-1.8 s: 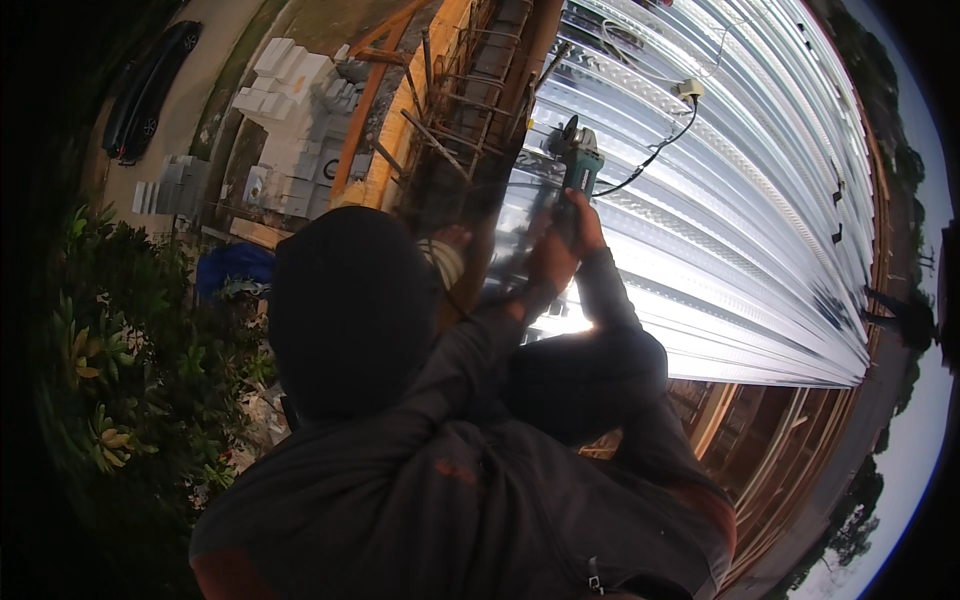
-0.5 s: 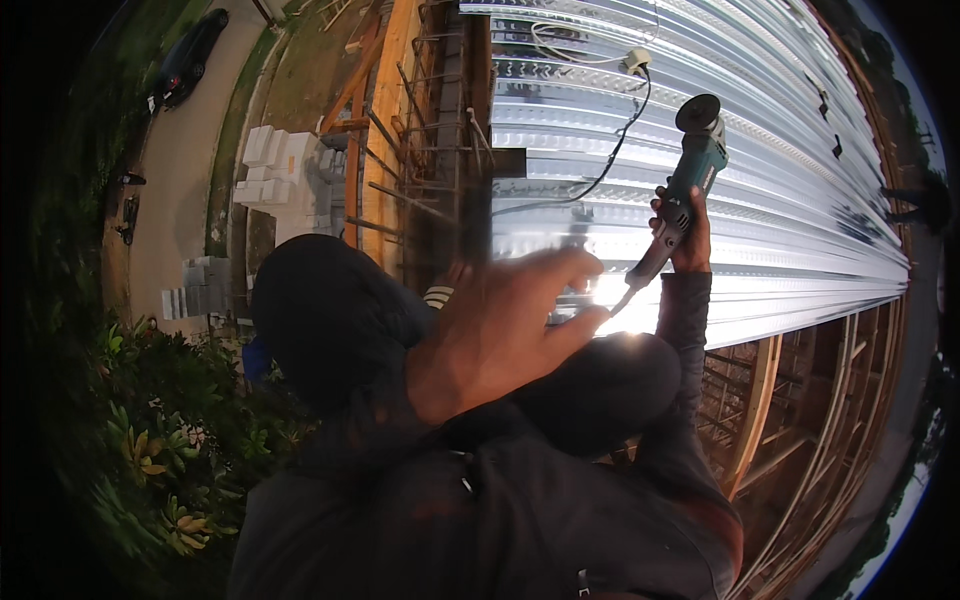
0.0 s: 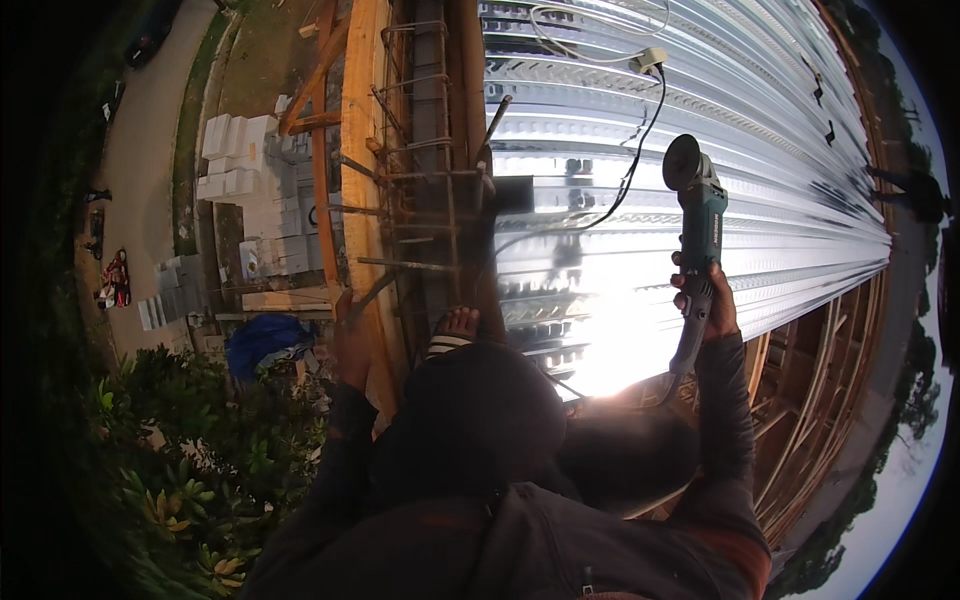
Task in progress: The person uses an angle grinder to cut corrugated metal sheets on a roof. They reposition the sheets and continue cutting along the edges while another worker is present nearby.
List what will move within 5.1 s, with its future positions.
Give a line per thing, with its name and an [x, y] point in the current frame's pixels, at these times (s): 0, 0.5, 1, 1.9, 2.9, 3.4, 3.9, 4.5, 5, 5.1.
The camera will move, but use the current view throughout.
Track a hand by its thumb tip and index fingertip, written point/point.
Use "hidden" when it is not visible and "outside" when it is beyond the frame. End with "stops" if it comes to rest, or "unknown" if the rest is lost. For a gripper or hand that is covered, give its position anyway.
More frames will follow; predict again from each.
teal angle grinder: [701, 228] [895, 216] [840, 134] [710, 28] [545, 43] [530, 96] [528, 110] [517, 113] stops
left hand: [346, 299]/[341, 292] [348, 296]/[349, 305] [387, 319]/[381, 333] [368, 363]/[365, 368] [447, 175]/[447, 200] [606, 93]/[570, 125] [588, 95]/[564, 129] [575, 97]/[553, 129] stops
right hand: [715, 265]/[686, 243] [911, 267]/[881, 239] unknown

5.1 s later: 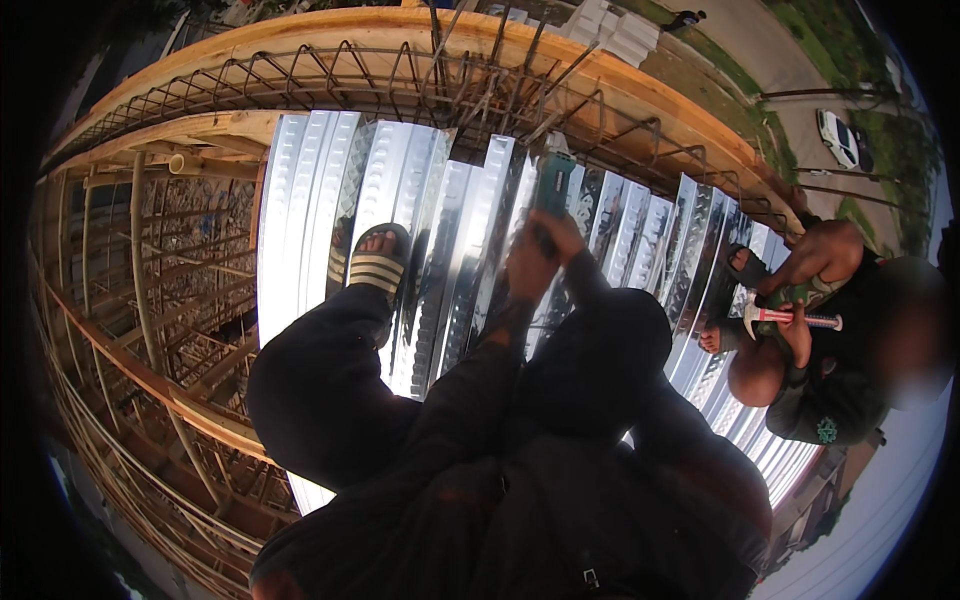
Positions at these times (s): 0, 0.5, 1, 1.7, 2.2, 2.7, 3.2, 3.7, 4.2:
teal angle grinder: [552, 187] [549, 194] [546, 204] [548, 203] [549, 201] [547, 203] [545, 206] stops
left hand: [558, 250]/[532, 222] [557, 257]/[527, 227] [556, 272]/[521, 240] [559, 268]/[524, 237] [558, 266]/[526, 236] [559, 269]/[523, 239] [551, 268]/[521, 244] [561, 275]/[520, 249] [550, 278]/[516, 247]
right hand: [534, 212]/[534, 209] [532, 222]/[532, 218] [528, 234]/[527, 229] [532, 231]/[531, 226] [531, 230]/[532, 226] [529, 231]/[529, 229] [526, 234]/[525, 233] [525, 236]/[524, 235] [523, 241]/[524, 242]

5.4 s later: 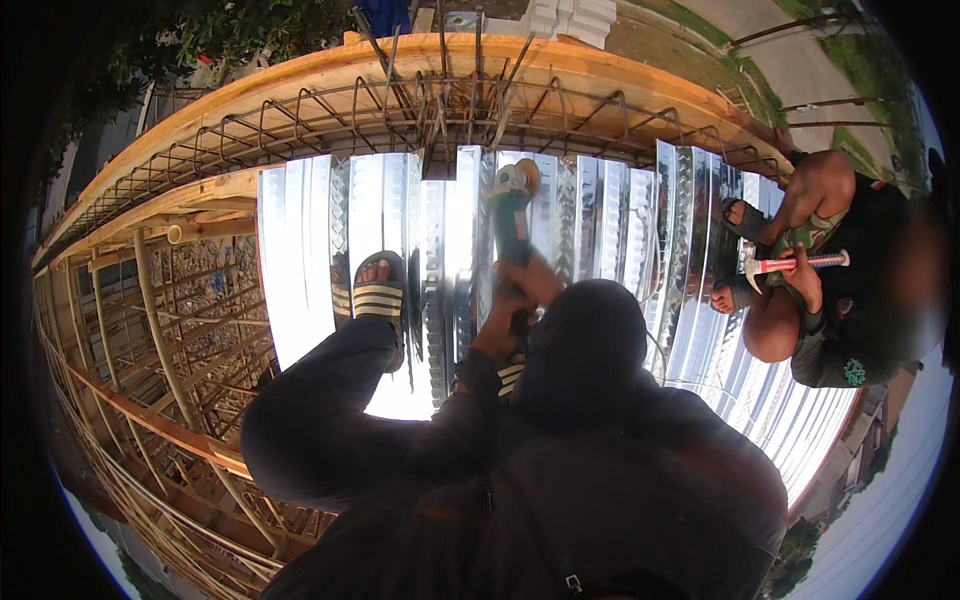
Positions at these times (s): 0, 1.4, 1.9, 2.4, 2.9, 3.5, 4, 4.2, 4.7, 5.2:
teal angle grinder: [511, 225] [524, 211] [537, 213] [535, 214] [531, 213] stops
left hand: [532, 295]/[532, 293] [558, 280]/[525, 269] [563, 278]/[570, 283] [565, 267]/[571, 279] [535, 269]/[563, 280] [545, 269]/[566, 281] stops
right hand: [499, 263]/[504, 249] [526, 228]/[518, 233] [543, 227]/[532, 236] [539, 228]/[532, 238] stops

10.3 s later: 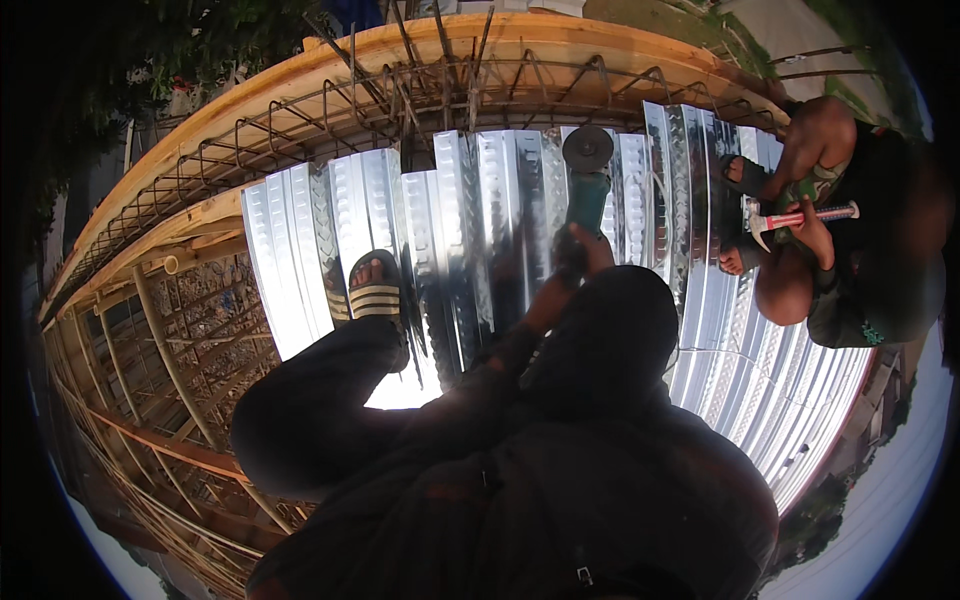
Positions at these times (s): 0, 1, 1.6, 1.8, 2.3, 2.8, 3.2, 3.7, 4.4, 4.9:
teal angle grinder: [585, 201] [657, 228] [637, 225] [632, 226] [631, 229] [621, 234] [631, 238] [577, 207] [472, 207] [457, 198]
left hand: [576, 287]/[570, 276] [458, 138]/[456, 141] [465, 128]/[457, 133] [467, 126]/[461, 132] [463, 132]/[459, 136] [460, 128]/[456, 132] [466, 126]/[454, 130] [565, 244]/[542, 224] [430, 244]/[430, 231] [407, 229]/[409, 218]
right hand: [573, 223]/[561, 230] [650, 243]/[634, 250] [633, 245]/[617, 246] [628, 247]/[615, 246] [625, 250]/[615, 250] [618, 255]/[607, 258] [626, 259]/[613, 261] [568, 227]/[556, 231] [463, 200]/[445, 209] [448, 184]/[430, 196]

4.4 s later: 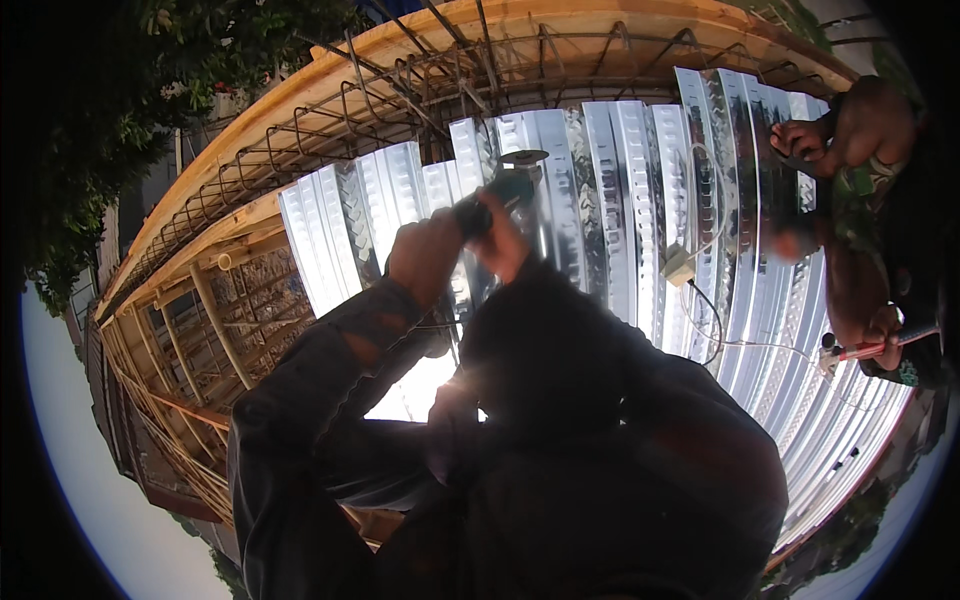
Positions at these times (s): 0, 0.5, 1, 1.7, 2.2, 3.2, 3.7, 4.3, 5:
teal angle grinder: [492, 199] [478, 191] [479, 186] [476, 187] [478, 184] [570, 190] [677, 216] [686, 225] [689, 195]
left hand: [448, 241]/[447, 228] [427, 226]/[428, 215] [419, 216]/[417, 209] [419, 214]/[417, 206] [420, 215]/[424, 203] [533, 280]/[523, 239] [474, 148]/[466, 135] [445, 168]/[450, 152] [493, 111]/[491, 108]
right hand: [485, 193]/[468, 202] [470, 177]/[453, 189] [465, 172]/[446, 185] [466, 169]/[445, 183] [469, 161]/[445, 179] [561, 197]/[548, 200] [675, 231]/[663, 230] [682, 240]/[681, 242] [535, 116]/[526, 107]

